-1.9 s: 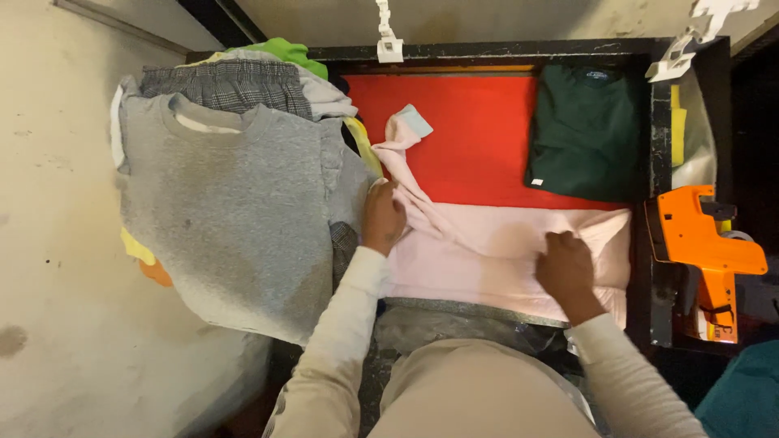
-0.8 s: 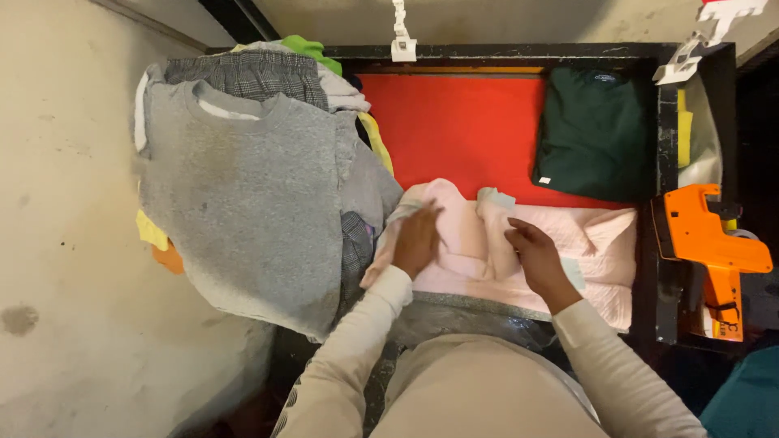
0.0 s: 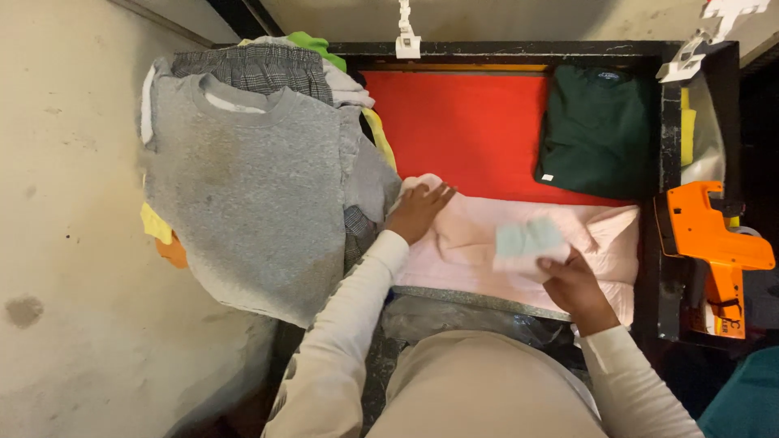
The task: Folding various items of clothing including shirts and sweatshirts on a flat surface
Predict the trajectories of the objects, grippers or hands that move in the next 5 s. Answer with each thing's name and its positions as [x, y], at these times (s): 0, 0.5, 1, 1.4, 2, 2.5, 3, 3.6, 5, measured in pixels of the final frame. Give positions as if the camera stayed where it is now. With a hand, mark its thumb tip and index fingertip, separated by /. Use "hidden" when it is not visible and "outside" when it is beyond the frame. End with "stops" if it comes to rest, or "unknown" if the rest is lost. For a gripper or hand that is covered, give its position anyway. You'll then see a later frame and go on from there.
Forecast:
pink long-sleeve shirt with rabbit print: [511, 249] [510, 251] [505, 247] [502, 247] [505, 247] [507, 248] [507, 251] [507, 252] [538, 245]
left hand: [427, 210]/[452, 191] [428, 229]/[442, 201] [429, 194]/[430, 205] [377, 201]/[371, 188] [432, 234]/[426, 214] [427, 234]/[427, 225] [434, 221]/[416, 229] [431, 224]/[424, 229] [517, 246]/[510, 220]
right hand: [536, 263]/[540, 236] [504, 323]/[497, 317] [527, 310]/[521, 290] [580, 309]/[562, 266] [586, 241]/[594, 225] [590, 256]/[609, 233] [595, 229]/[590, 232] [601, 232]/[611, 226] [617, 231]/[647, 202]

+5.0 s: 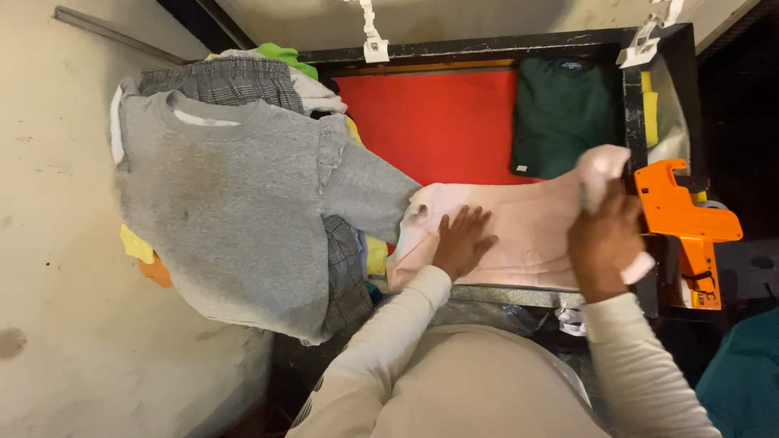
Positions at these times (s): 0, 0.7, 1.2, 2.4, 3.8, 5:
pink long-sleeve shirt with rabbit print: [517, 234] [484, 233] [470, 231] [485, 217] [485, 232] [491, 228]
left hand: [497, 236]/[490, 211] [458, 203]/[446, 194] [433, 207]/[441, 179] [442, 218]/[438, 228] [418, 237]/[414, 232] [433, 234]/[433, 235]
right hand: [590, 213]/[616, 183] [480, 287]/[468, 260] [453, 283]/[449, 265] [529, 219]/[540, 223] [483, 267]/[506, 231] [551, 239]/[559, 241]

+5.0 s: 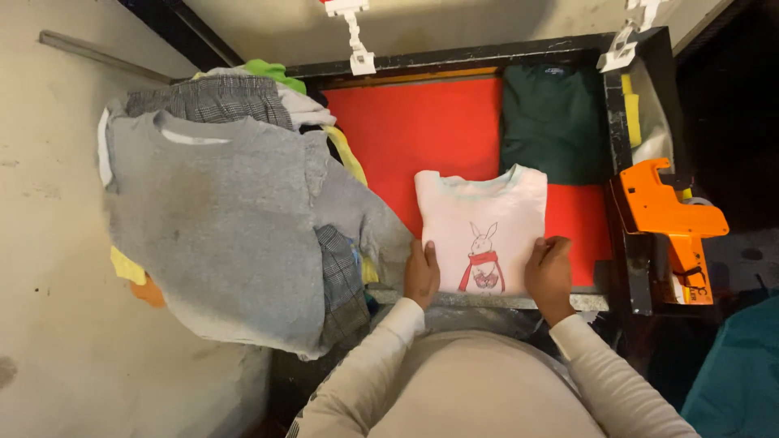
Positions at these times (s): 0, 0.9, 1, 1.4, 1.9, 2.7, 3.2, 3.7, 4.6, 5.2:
orange price label gun: [671, 215] [671, 215] [671, 215] [671, 215] [671, 215] [671, 212] [603, 238] [530, 259] [586, 238] [663, 221]
left hand: [426, 242]/[426, 243] [440, 227]/[426, 223] [447, 230]/[437, 230] [454, 238]/[431, 215] [476, 262]/[468, 229] [496, 267]/[480, 230] [494, 274]/[479, 233] [446, 233]/[464, 234] [476, 258]/[474, 250] [469, 256]/[470, 259]
right hand: [542, 242]/[551, 244] [535, 222]/[554, 221] [510, 231]/[536, 238] [510, 230]/[530, 210] [487, 261]/[495, 230] [646, 250]/[687, 260] [574, 265]/[592, 249] [518, 302]/[525, 291] [577, 280]/[601, 258] [647, 259]/[687, 248]

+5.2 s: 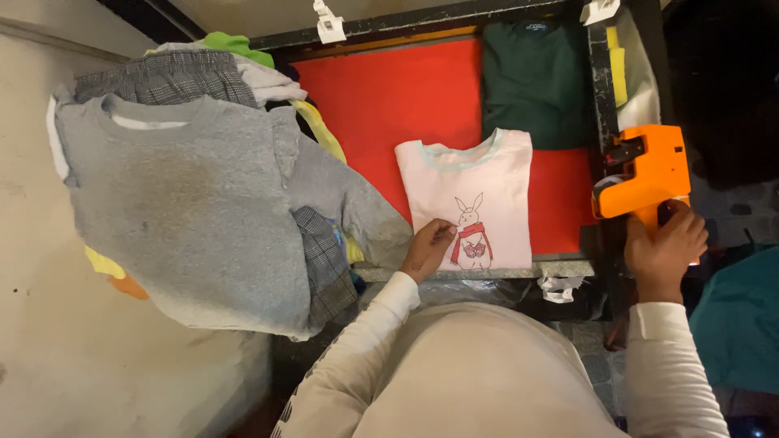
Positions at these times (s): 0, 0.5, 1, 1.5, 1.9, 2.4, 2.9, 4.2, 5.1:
pink long-sleeve shirt with rabbit print: [469, 203] [469, 203] [469, 203] [469, 203] [469, 203] [469, 203] [477, 204] [506, 20] [481, 63]
left hand: [453, 229]/[455, 232] [438, 240]/[438, 246] [430, 250]/[432, 252] [427, 264]/[427, 265] [429, 264]/[426, 267] [418, 253]/[416, 249] [451, 230]/[443, 214] [441, 224]/[429, 197] [286, 213]/[276, 208]
right hand: [634, 220]/[674, 206] [636, 216]/[675, 210] [449, 256]/[445, 243] [446, 259]/[446, 252] [448, 258]/[446, 250] [488, 231]/[490, 219] [505, 218]/[522, 187] [494, 111]/[525, 85] [455, 229]/[462, 205]

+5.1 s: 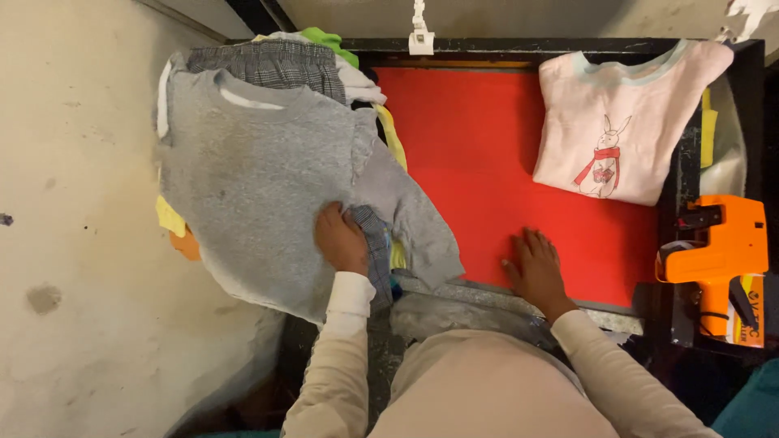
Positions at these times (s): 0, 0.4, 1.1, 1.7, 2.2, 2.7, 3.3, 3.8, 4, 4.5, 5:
grey sweatshirt: [260, 190] [286, 204] [535, 228] [590, 180] [513, 199] [511, 206] [505, 230] [504, 230] [522, 216] stops
left hand: [345, 211]/[338, 204] [405, 206]/[400, 199] [463, 223]/[466, 169] [503, 120]/[507, 96] [433, 217]/[434, 204] [435, 213]/[434, 198] [468, 238]/[438, 234] [465, 217]/[440, 190] [463, 210]/[431, 191] [457, 262]/[420, 228] [452, 302]/[441, 261]
right hand: [502, 260]/[513, 238] [441, 298]/[438, 271] [591, 258]/[594, 247] [604, 269]/[600, 234] [503, 304]/[508, 267] [484, 291]/[466, 270] [560, 254]/[578, 266] [551, 212]/[560, 205] [631, 176]/[646, 171] [531, 259]/[571, 231] [530, 308]/[545, 265]

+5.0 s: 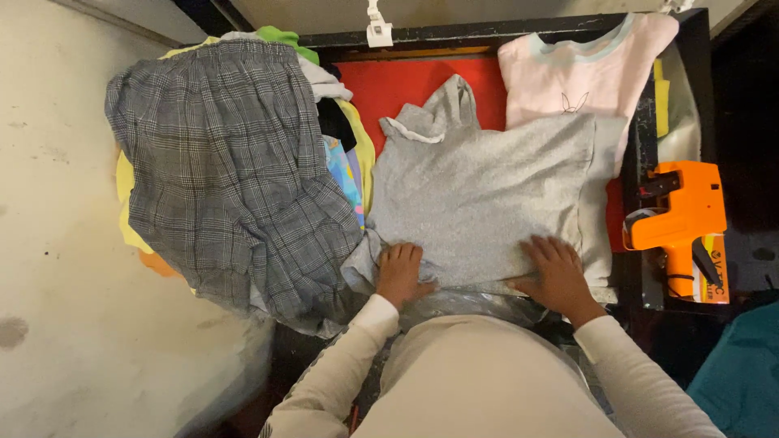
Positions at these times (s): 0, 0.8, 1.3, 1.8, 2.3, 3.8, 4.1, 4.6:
left hand: [435, 289]/[420, 250] [397, 269]/[393, 263] [408, 268]/[387, 236] [401, 280]/[402, 269] [394, 277]/[394, 266] [412, 243]/[409, 230] [411, 225]/[410, 198] [417, 242]/[405, 212]
right hand: [510, 288]/[521, 244] [538, 284]/[544, 267] [507, 239]/[519, 208] [539, 292]/[547, 272] [552, 261]/[548, 257] [545, 192]/[533, 194] [579, 152]/[549, 141] [532, 233]/[559, 208]

